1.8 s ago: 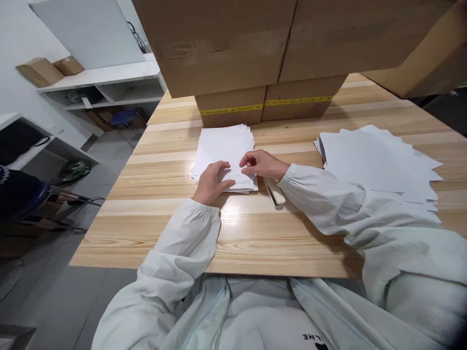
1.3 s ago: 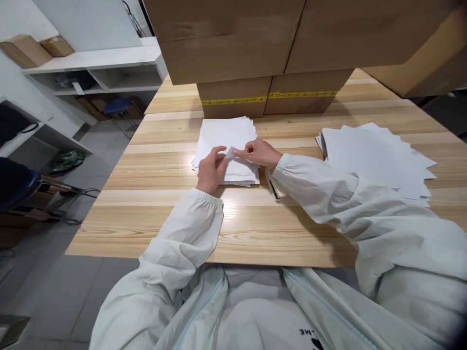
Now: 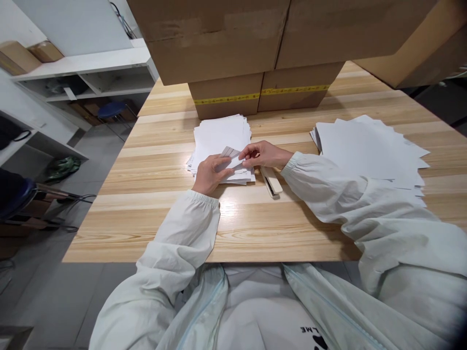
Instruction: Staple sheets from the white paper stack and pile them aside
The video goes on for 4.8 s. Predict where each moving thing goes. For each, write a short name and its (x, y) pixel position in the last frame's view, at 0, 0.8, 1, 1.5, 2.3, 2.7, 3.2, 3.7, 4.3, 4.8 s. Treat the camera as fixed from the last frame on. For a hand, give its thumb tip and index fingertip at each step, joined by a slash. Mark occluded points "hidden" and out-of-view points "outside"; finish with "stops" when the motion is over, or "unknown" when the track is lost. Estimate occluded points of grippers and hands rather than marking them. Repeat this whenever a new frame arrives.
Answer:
left hand: (232, 170)/(231, 160) (224, 156)/(222, 168) (225, 150)/(224, 166) (220, 159)/(225, 154) (214, 159)/(224, 156) (231, 171)/(232, 158) (233, 170)/(232, 158) (220, 157)/(221, 161) (228, 160)/(228, 160) (229, 161)/(229, 159)
right hand: (241, 168)/(240, 161) (227, 160)/(235, 164) (226, 158)/(234, 162) (236, 143)/(243, 147) (241, 170)/(238, 164) (244, 174)/(238, 164) (242, 169)/(240, 163) (238, 156)/(241, 159) (226, 159)/(236, 158) (222, 158)/(236, 160)

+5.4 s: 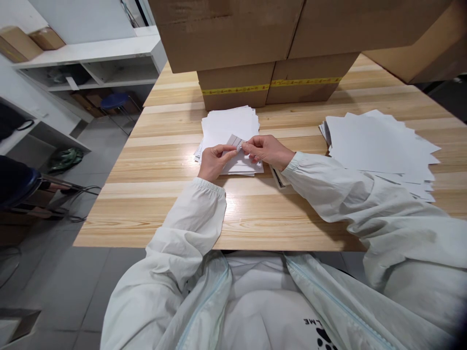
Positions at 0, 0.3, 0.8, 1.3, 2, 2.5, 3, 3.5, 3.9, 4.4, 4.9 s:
set of white paper sheets: (229, 134) (229, 134) (229, 134) (233, 128) (287, 175) (282, 192) (286, 192) (288, 201) (280, 193) (311, 173) (307, 191)
left hand: (238, 151)/(237, 150) (238, 151)/(237, 150) (230, 147)/(230, 151) (243, 154)/(244, 154) (238, 148)/(248, 144) (258, 172)/(245, 150) (263, 178)/(255, 179) (258, 169)/(248, 176) (257, 163)/(245, 169) (272, 181)/(267, 165) (280, 181)/(278, 182)
right hand: (236, 145)/(246, 152) (237, 148)/(245, 152) (245, 156)/(253, 156) (249, 119)/(245, 146) (292, 190)/(283, 177) (309, 172)/(316, 154) (320, 162)/(314, 164) (311, 172)/(303, 178) (317, 180)/(289, 178) (309, 188)/(310, 180) (305, 196)/(304, 189)

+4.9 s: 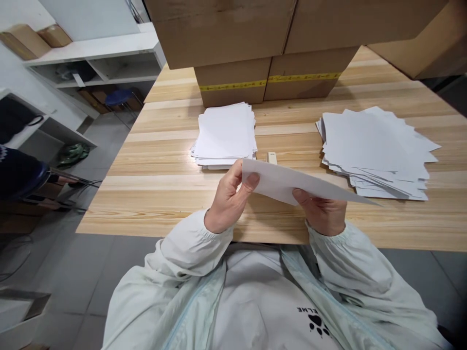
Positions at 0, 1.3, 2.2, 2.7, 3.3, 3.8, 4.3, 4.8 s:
set of white paper sheets: (290, 185) (301, 227) (298, 233) (320, 202) (357, 140) (354, 137) stops
left hand: (260, 173)/(261, 175) (274, 214)/(279, 210) (273, 213)/(277, 208) (277, 204)/(288, 212) (234, 159)/(235, 147) (235, 158)/(233, 146) (236, 160)/(234, 146) (223, 152)/(228, 150)
right hand: (292, 191)/(291, 184) (335, 208)/(338, 190) (255, 146)/(251, 134) (357, 225)/(349, 196) (383, 136)/(401, 138) (248, 149)/(247, 146) (244, 153)/(242, 149) (245, 152)/(248, 149)

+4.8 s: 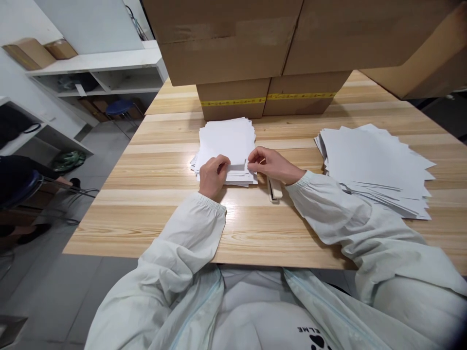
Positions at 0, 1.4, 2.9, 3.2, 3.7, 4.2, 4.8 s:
left hand: (224, 166)/(229, 164) (236, 168)/(236, 162) (235, 169)/(236, 163) (234, 169)/(236, 162) (235, 169)/(236, 163) (234, 170)/(236, 163) (240, 171)/(237, 163)

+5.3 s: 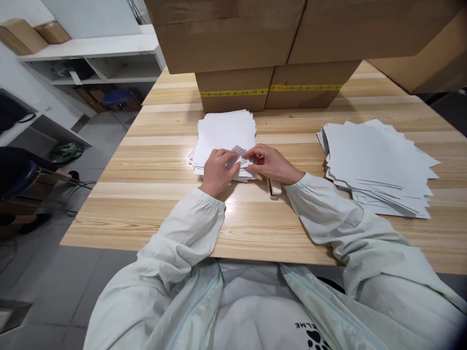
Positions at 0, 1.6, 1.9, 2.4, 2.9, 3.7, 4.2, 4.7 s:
set of white paper sheets: (225, 139) (233, 155) (236, 158) (244, 167) (246, 166) (242, 165) (257, 164) (250, 166)
left hand: (238, 164)/(238, 160) (205, 142)/(208, 150) (210, 145)/(211, 154) (219, 155)/(205, 148) (228, 157)/(221, 156) (226, 156)/(215, 133) (224, 155)/(216, 134) unknown
right hand: (246, 169)/(243, 161) (247, 157)/(256, 118) (252, 150)/(266, 110) (260, 140)/(268, 114) (259, 141)/(269, 109) (370, 73)/(339, 111) (273, 126)/(286, 143) (266, 132)/(273, 139)

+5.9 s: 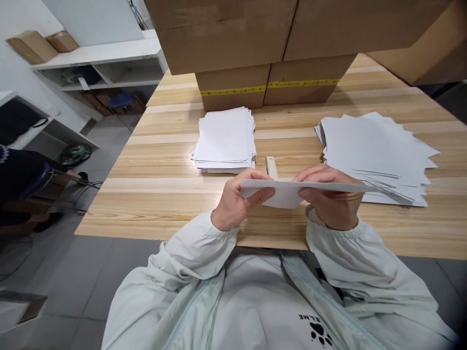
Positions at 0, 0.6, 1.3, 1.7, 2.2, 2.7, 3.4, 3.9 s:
set of white paper sheets: (288, 191) (307, 207) (304, 222) (302, 222) (310, 229) (296, 228) (312, 227) (374, 138)
left hand: (276, 190)/(270, 187) (282, 212)/(281, 206) (276, 222)/(285, 217) (277, 219)/(285, 214) (276, 212)/(285, 209) (275, 211)/(282, 206) (282, 216)/(292, 224) (257, 168)/(264, 164)
right hand: (293, 189)/(301, 190) (318, 195)/(323, 213) (316, 202)/(318, 187) (314, 203)/(318, 186) (333, 180)/(332, 163) (254, 149)/(251, 146) (345, 177)/(345, 159) (363, 157)/(364, 158)

